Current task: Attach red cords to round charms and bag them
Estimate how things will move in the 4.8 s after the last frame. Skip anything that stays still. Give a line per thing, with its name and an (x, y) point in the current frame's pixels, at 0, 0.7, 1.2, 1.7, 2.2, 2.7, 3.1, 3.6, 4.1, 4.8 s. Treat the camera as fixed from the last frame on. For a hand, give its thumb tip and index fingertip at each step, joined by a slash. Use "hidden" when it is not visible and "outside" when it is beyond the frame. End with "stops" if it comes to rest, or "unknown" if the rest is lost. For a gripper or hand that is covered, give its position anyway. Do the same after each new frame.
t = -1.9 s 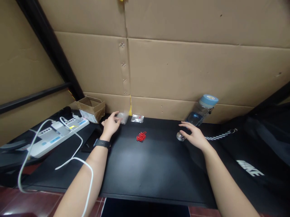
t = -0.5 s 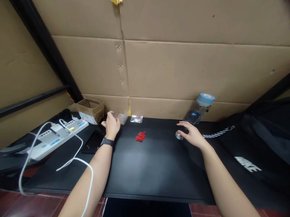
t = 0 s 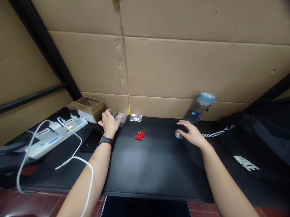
single clear plastic bag: (113, 114) (114, 116) (112, 115) (153, 120) (168, 141) stops
round shiny charm: (179, 134) (179, 134) (179, 134) (179, 134) (179, 134) (179, 134) (179, 133) (178, 130) (176, 130) (169, 131)
short red cord: hidden hidden hidden hidden hidden hidden hidden (145, 138) (147, 140) (153, 134)
left hand: (120, 117)/(110, 111) (114, 118)/(109, 106) (110, 115)/(106, 110) (147, 129)/(149, 125) (158, 141)/(158, 139) (142, 131)/(143, 131) (142, 131)/(143, 132) (144, 140)/(146, 138) (147, 141)/(149, 140) (153, 134)/(153, 134)
right hand: (179, 130)/(176, 124) (179, 130)/(176, 124) (179, 131)/(176, 125) (180, 130)/(177, 125) (181, 137)/(177, 130) (181, 137)/(177, 132) (181, 136)/(177, 130) (179, 134)/(176, 129) (178, 134)/(174, 129) (170, 137)/(167, 125)

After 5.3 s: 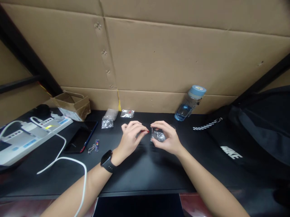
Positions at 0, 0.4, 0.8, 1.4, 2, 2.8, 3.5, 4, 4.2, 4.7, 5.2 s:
round shiny charm: (152, 133) (150, 133) (149, 133) (148, 133) (149, 135) (148, 136) (147, 134) (150, 131) (158, 127) (150, 132) (149, 132)
right hand: (153, 139)/(151, 126) (150, 140)/(150, 127) (149, 142)/(150, 130) (153, 136)/(148, 133) (152, 136)/(150, 137) (153, 135)/(150, 135) (148, 141)/(147, 132) (151, 138)/(153, 124) (157, 135)/(157, 121) (150, 140)/(150, 126) (150, 141)/(149, 127)

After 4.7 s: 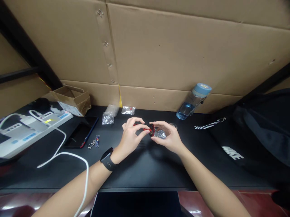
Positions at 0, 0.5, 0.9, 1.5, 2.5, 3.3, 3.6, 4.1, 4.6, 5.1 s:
round shiny charm: (152, 130) (151, 130) (151, 131) (151, 131) (150, 132) (150, 132) (151, 131) (153, 132) (150, 134) (147, 134)
left hand: (148, 130)/(149, 129) (149, 131)/(150, 130) (149, 131)/(150, 131) (149, 131)/(150, 131) (148, 131)/(149, 132) (147, 131)/(148, 131) (147, 130)/(148, 130) (150, 135)/(151, 126) (150, 139)/(151, 128) (147, 138)/(151, 129)
right hand: (152, 138)/(152, 124) (152, 138)/(151, 124) (151, 139)/(152, 125) (151, 141)/(152, 125) (149, 140)/(150, 126) (152, 137)/(151, 129) (154, 134)/(149, 132) (156, 134)/(152, 132) (156, 135)/(153, 135) (157, 135)/(154, 135)

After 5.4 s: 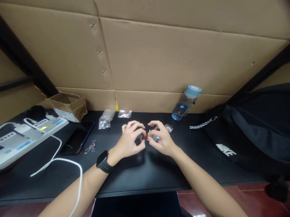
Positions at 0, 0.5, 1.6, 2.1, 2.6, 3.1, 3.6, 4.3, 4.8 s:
round shiny charm: (142, 137) (140, 136) (139, 128) stops
round shiny charm: (169, 128) (169, 128) (169, 128) (169, 128) (169, 128) (169, 128) (168, 127) (165, 121) (154, 126)
short red cord: (145, 137) (144, 135) (139, 127) stops
short red cord: hidden hidden hidden hidden hidden hidden (129, 129) (128, 124) (136, 125)
left hand: (143, 140)/(145, 137) (144, 134)/(145, 134) (128, 123)/(130, 123) (130, 126)/(132, 128) (128, 129)/(132, 132) (125, 129)/(127, 131) (127, 128)/(130, 129) (126, 126)/(126, 127) (134, 124)/(136, 124)
right hand: (150, 137)/(147, 138) (153, 132)/(150, 130) (168, 130)/(166, 127) (170, 130)/(166, 126) (170, 130)/(167, 127) (170, 130)/(167, 126) (170, 129)/(167, 126) (166, 125)/(164, 118) (155, 132)/(154, 124)

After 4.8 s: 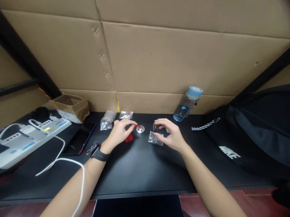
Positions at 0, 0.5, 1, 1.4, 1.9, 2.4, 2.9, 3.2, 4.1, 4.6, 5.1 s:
round shiny charm: (140, 129) (140, 129) (140, 129) (140, 129) (140, 129) hidden hidden hidden (149, 129) stops
round shiny charm: (155, 127) (151, 131) (149, 132) (148, 133) (147, 133) (149, 132) (145, 136) (146, 136) (156, 128) (152, 127) (150, 129)
short red cord: (140, 128) hidden hidden hidden hidden hidden hidden hidden (145, 128) stops
short red cord: (137, 126) (147, 132) (146, 131) (146, 132) (146, 132) (146, 132) (149, 135) (150, 135) (158, 129) (156, 127) (153, 128)
left hand: (135, 125)/(137, 125) (146, 133)/(146, 131) (146, 132)/(147, 132) (145, 132)/(146, 133) (144, 132)/(146, 132) (145, 132)/(147, 132) (148, 138)/(149, 132) (148, 137)/(149, 133) (144, 128)/(145, 129) (143, 128)/(144, 127) (146, 130)/(146, 130)
right hand: (156, 133)/(155, 125) (151, 138)/(151, 127) (150, 139)/(150, 127) (148, 140)/(149, 129) (147, 141)/(149, 128) (151, 135)/(150, 136) (151, 136)/(149, 137) (154, 135)/(152, 136) (160, 127)/(160, 128) (159, 125)/(157, 127) (155, 126)/(152, 127)

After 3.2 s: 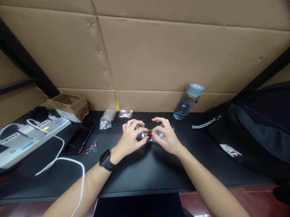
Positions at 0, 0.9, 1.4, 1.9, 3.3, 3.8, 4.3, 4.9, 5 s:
single clear plastic bag: (157, 136) (157, 136) (157, 136) (157, 136) (157, 136) (157, 136) (156, 138) (150, 133) (150, 133)
round shiny charm: hidden (148, 128) (147, 126) (148, 128) (147, 130) (152, 128) (159, 125) (160, 137) (160, 138)
round shiny charm: (145, 135) (155, 127) (151, 125) (150, 127) (149, 129) (154, 127) (159, 124) (161, 137) (161, 138)
short red cord: hidden (144, 127) (145, 126) (145, 127) (146, 129) (148, 126) (154, 124) hidden hidden
short red cord: (150, 134) (157, 127) (155, 125) (152, 127) (151, 130) (156, 128) (162, 125) (164, 136) (163, 136)
left hand: (148, 136)/(149, 132) (143, 126)/(144, 128) (143, 126)/(144, 126) (145, 128)/(146, 128) (145, 130)/(146, 129) (143, 129)/(146, 128) (150, 148)/(159, 145) (151, 151)/(156, 144) (151, 152)/(156, 144)
right hand: (153, 133)/(152, 135) (160, 125)/(159, 126) (158, 123)/(156, 126) (154, 125)/(152, 126) (149, 136)/(146, 126) (152, 133)/(150, 123) (158, 130)/(157, 119) (163, 140)/(158, 138) (162, 141)/(159, 139)

